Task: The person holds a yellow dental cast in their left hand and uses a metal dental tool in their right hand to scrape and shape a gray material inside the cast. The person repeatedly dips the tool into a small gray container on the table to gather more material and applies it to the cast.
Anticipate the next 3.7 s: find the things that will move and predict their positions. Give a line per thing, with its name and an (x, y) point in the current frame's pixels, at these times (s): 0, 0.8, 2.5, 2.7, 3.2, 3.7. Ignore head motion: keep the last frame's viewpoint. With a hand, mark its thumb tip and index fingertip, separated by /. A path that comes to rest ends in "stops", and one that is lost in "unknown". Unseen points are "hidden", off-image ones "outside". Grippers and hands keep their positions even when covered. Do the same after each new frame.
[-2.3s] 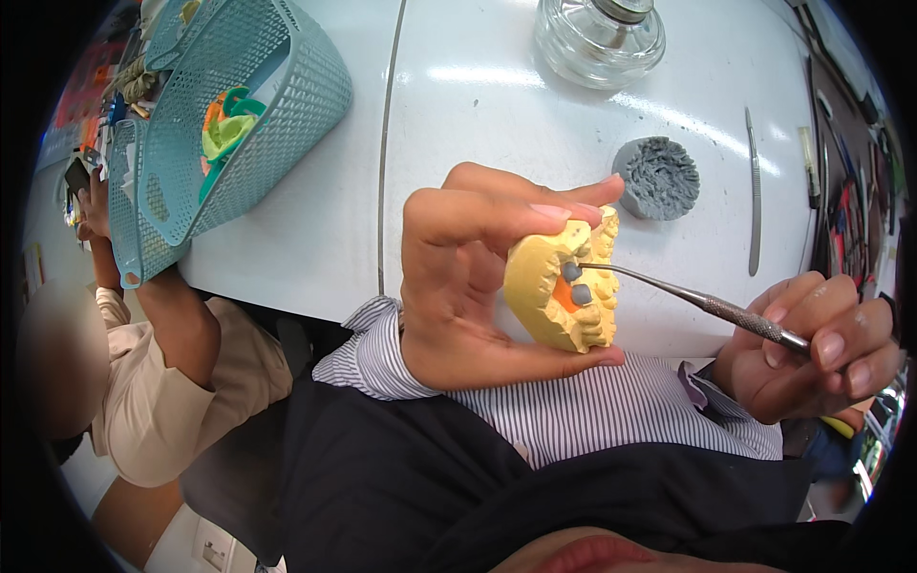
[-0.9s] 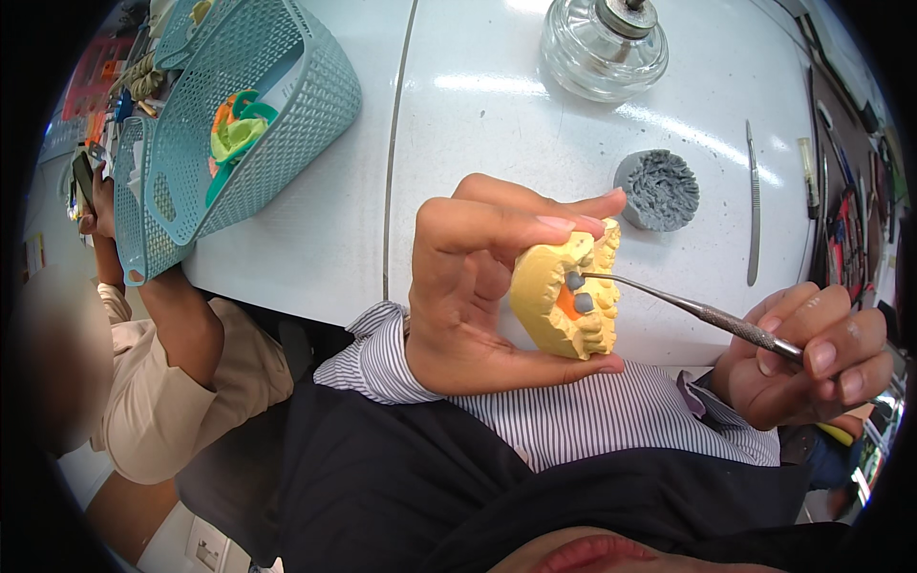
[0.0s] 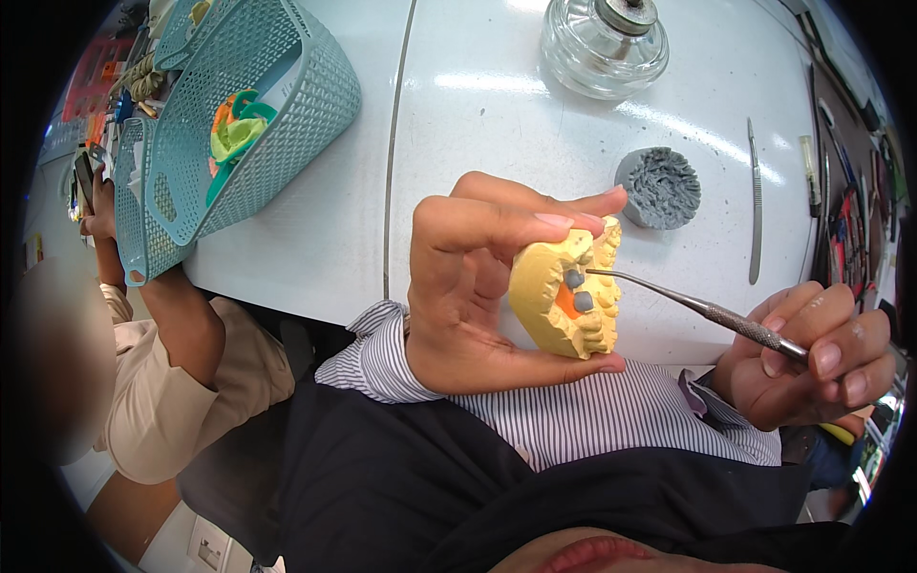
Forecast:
yellow dental cast: (563, 294) (562, 292) (582, 389) (583, 387) (578, 401) (580, 431)
metal dental wax tool: (736, 322) (782, 272) hidden (807, 109) stops
left hand: (602, 361)/(555, 214) (609, 361)/(562, 227) (568, 434)/(623, 309) (567, 435)/(616, 303) (582, 443)/(629, 339) (570, 479)/(614, 403)
right hand: (818, 395)/(834, 394) (857, 333)/(864, 323) unknown

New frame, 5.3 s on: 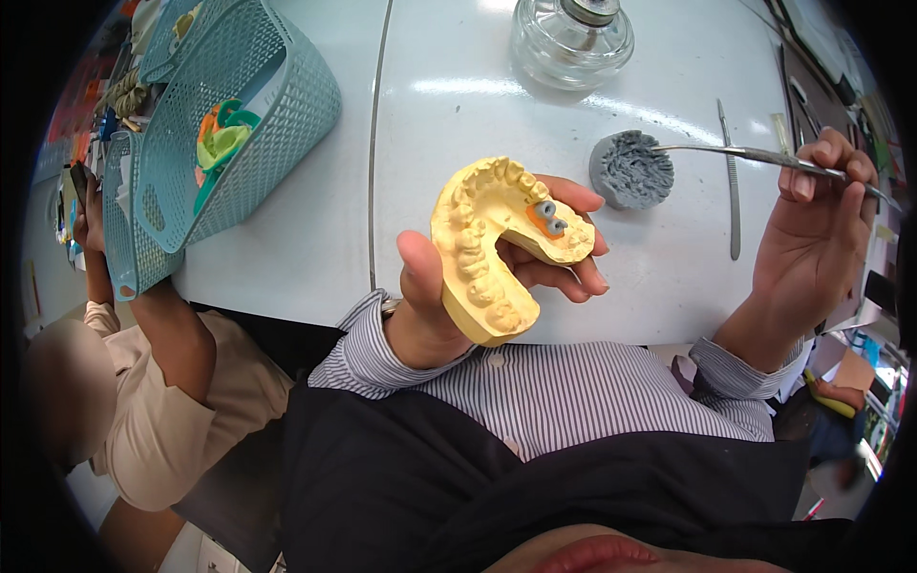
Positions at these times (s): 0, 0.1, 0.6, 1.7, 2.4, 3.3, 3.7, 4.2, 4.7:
metal dental wax tool: (782, 160) (769, 194) (727, 242) (719, 246) (721, 249) stops
left hand: (324, 245)/(588, 191) (319, 249)/(587, 194) (338, 259)/(580, 186) (352, 269)/(577, 181) (355, 272)/(583, 190) (353, 277)/(576, 182) (380, 273)/(579, 182) (353, 281)/(579, 189) (332, 282)/(581, 189)
right hand: (854, 197)/(847, 170) (849, 230)/(851, 210) (809, 281)/(829, 272) (810, 284)/(829, 280) (807, 286)/(829, 282) (803, 284)/(824, 287) (808, 283)/(826, 287) stops

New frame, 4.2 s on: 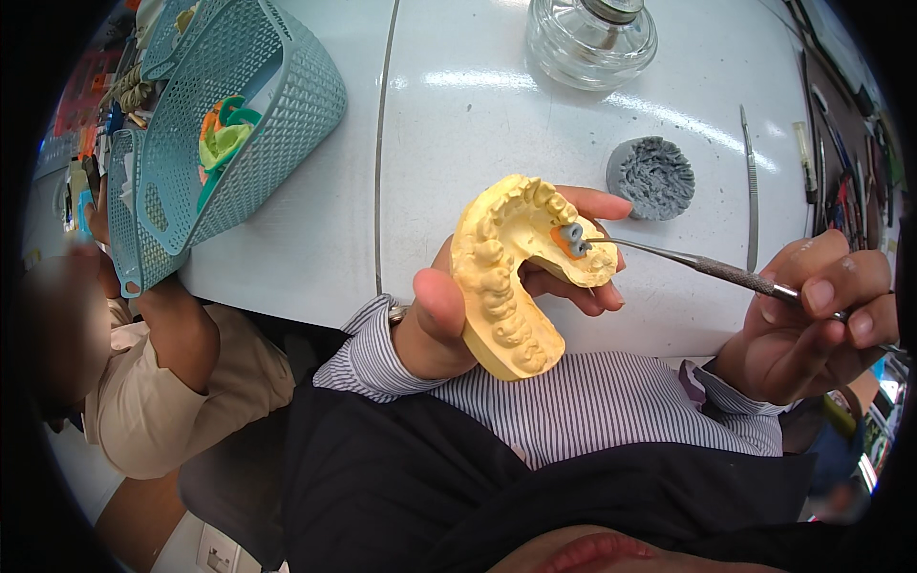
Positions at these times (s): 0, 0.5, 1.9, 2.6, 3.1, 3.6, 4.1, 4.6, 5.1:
yellow dental cast: (512, 262) (510, 259) (596, 356) (592, 418) (592, 417) (585, 308) (610, 285) (608, 273) (584, 254)
metal dental wax tool: (745, 279) (748, 277) (845, 212) (831, 110) (802, 94) (837, 162) (833, 224) (830, 217) (834, 114)
left hand: (352, 298)/(596, 199) (331, 298)/(598, 199) (618, 382)/(621, 265) (536, 424)/(614, 337) (505, 395)/(630, 338) (622, 369)/(541, 159) (610, 371)/(639, 195) (610, 354)/(635, 190) (606, 359)/(572, 136)
right hand: (823, 323)/(844, 328) (828, 322)/(845, 327) (890, 282)/(895, 270) (865, 186)/(855, 126) (841, 164)/(829, 114) (874, 192)/(869, 161) (817, 217)/(838, 212) (816, 208)/(835, 199) (873, 167)/(869, 129)

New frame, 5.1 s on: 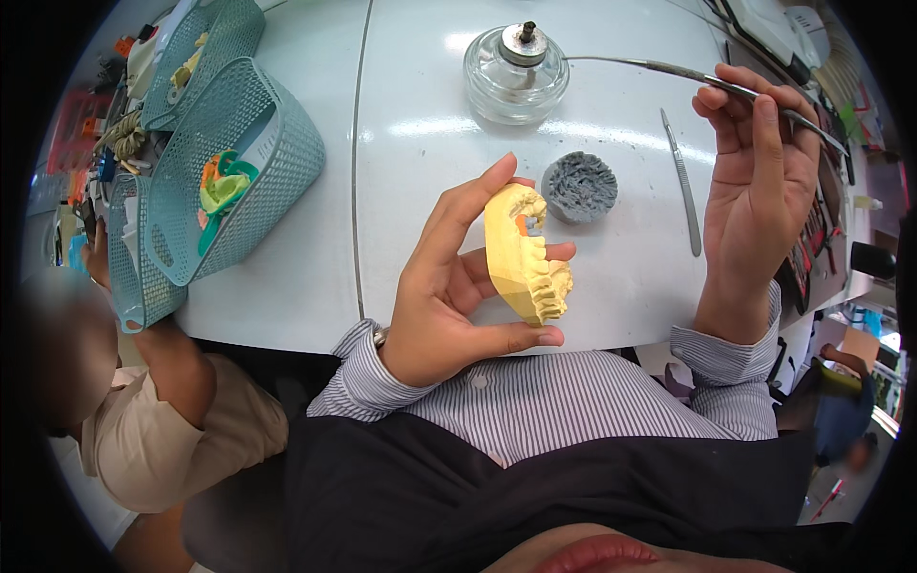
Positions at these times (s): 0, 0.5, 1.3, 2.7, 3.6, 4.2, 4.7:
yellow dental cast: (523, 255) (509, 253) (530, 328) (469, 270) (477, 274) stops
metal dental wax tool: (728, 86) (707, 37) (786, 123) (689, 204) (679, 226) stops
left hand: (559, 342)/(503, 163) (553, 341)/(475, 152) (577, 377)/(527, 255) (356, 267)/(546, 213) (354, 277)/(546, 210) (337, 287)/(541, 208) (336, 291)/(541, 212)
right hand: (776, 118)/(765, 85) (740, 55)/(728, 34) (827, 167)/(819, 135) (764, 193)/(765, 108) (768, 219)/(773, 145) (766, 222)/(744, 186) (759, 222)/(733, 191)

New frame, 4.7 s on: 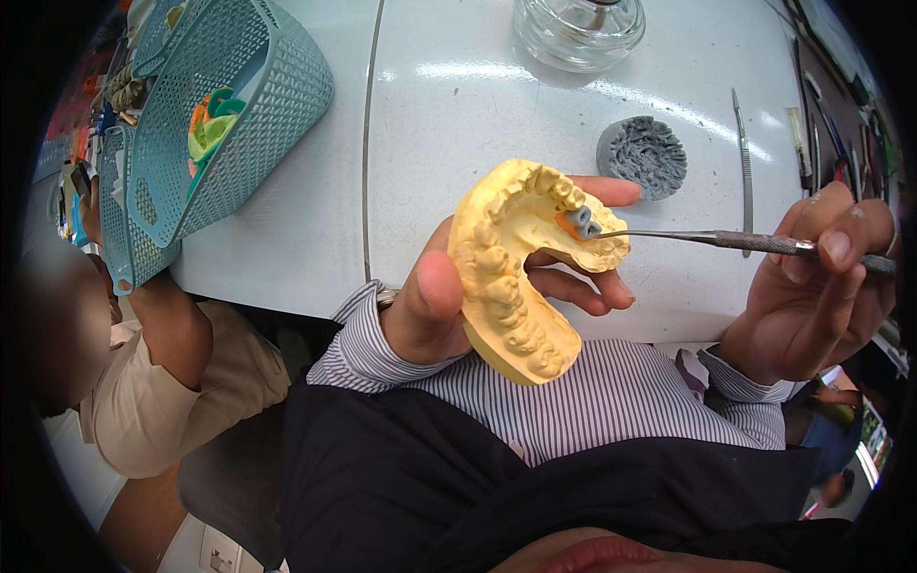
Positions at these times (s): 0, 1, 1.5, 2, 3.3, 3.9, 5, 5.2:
yellow dental cast: (519, 258) (517, 256) (515, 258) (516, 258) (515, 257) (500, 288) (498, 310) (502, 312)
metal dental wax tool: (762, 244) (759, 246) (760, 243) (761, 243) (765, 238) (835, 188) (838, 181) (839, 181)
left hand: (330, 267)/(604, 184) (340, 268)/(607, 187) (346, 267)/(604, 186) (359, 269)/(598, 184) (343, 264)/(602, 185) (346, 332)/(627, 211) (333, 349)/(636, 222) (330, 355)/(632, 226)
right hand: (849, 265)/(833, 221) (843, 265)/(828, 237) (843, 267)/(830, 242) (849, 265)/(832, 239) (864, 271)/(848, 221) (886, 242)/(876, 202) (886, 242)/(883, 220) (886, 243)/(883, 214)

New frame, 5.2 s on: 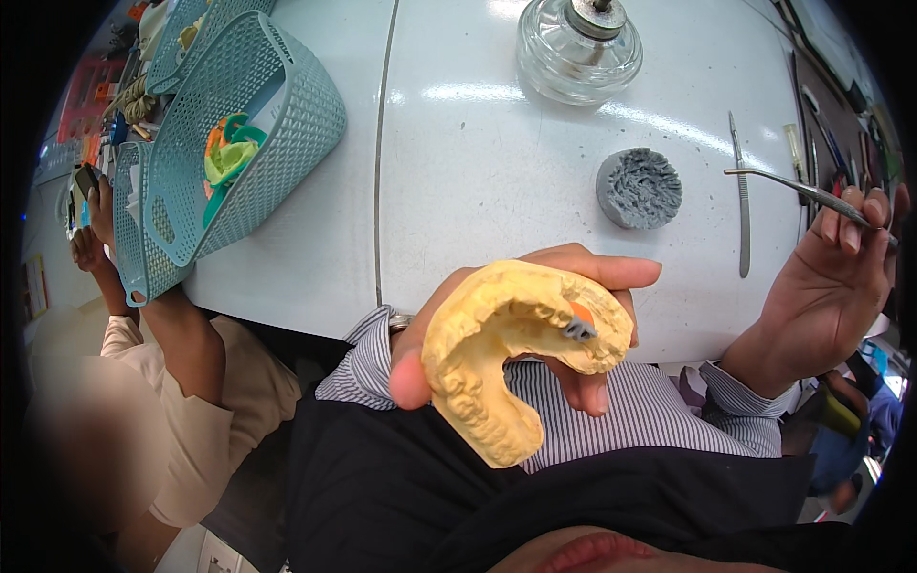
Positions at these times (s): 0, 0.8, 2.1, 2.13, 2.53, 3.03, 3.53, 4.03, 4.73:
yellow dental cast: (504, 338) (531, 327) (545, 278) (548, 280) (533, 268) (493, 242) (534, 254) (518, 240) (532, 249)
metal dental wax tool: (830, 201) (826, 194) (783, 108) (785, 108) (785, 140) (791, 172) (791, 170) (791, 147) (805, 41)
left hand: (349, 375)/(626, 256) (446, 406)/(598, 228) (587, 359)/(509, 151) (588, 362)/(512, 152) (586, 356)/(509, 139) (480, 279)/(511, 143) (516, 252)/(541, 153) (467, 243)/(529, 163) (521, 312)/(532, 155)
right hand: (877, 258)/(874, 230) (878, 248)/(878, 203) (824, 160)/(820, 132) (828, 162)/(822, 131) (843, 173)/(830, 143) (798, 179)/(816, 157) (800, 178)/(814, 154) (826, 162)/(825, 140) (840, 70)/(832, 45)

